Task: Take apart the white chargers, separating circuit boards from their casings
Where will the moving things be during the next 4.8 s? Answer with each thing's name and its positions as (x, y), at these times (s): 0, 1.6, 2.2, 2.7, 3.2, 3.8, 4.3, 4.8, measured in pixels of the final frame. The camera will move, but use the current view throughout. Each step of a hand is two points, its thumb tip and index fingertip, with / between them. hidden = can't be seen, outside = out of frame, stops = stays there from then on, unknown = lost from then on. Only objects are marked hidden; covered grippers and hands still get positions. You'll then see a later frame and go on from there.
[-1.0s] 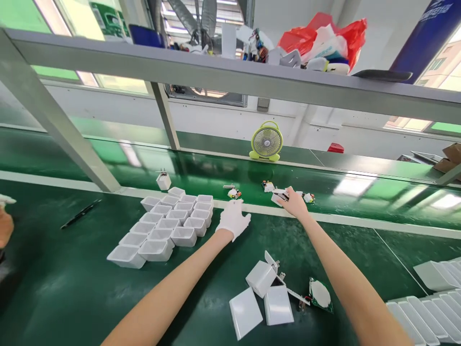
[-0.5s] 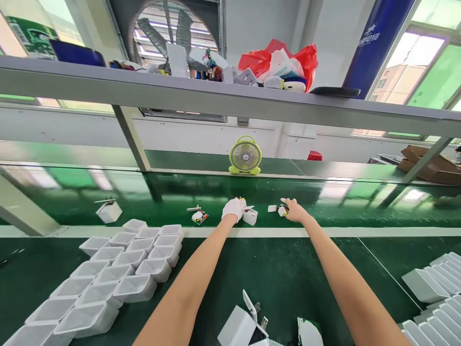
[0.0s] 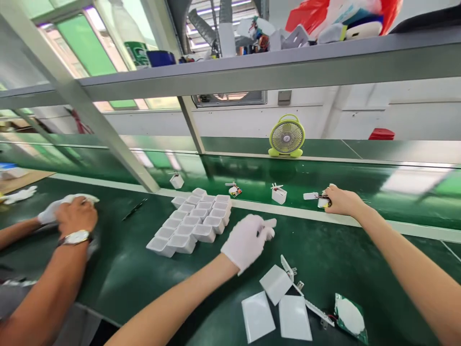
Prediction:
white charger casing: (205, 233) (283, 277) (285, 305) (285, 307) (282, 306) (281, 305) (285, 314) (273, 317)
circuit board with wired white cover: (323, 202) hidden hidden (305, 311) (304, 311) (306, 312) (300, 315) hidden
left hand: (264, 228)/(263, 234) (291, 298)/(285, 258) (290, 326)/(293, 273) (289, 327)/(294, 277) (292, 327)/(293, 291) (291, 326)/(290, 295) outside/(297, 304) (293, 302)/(288, 295)

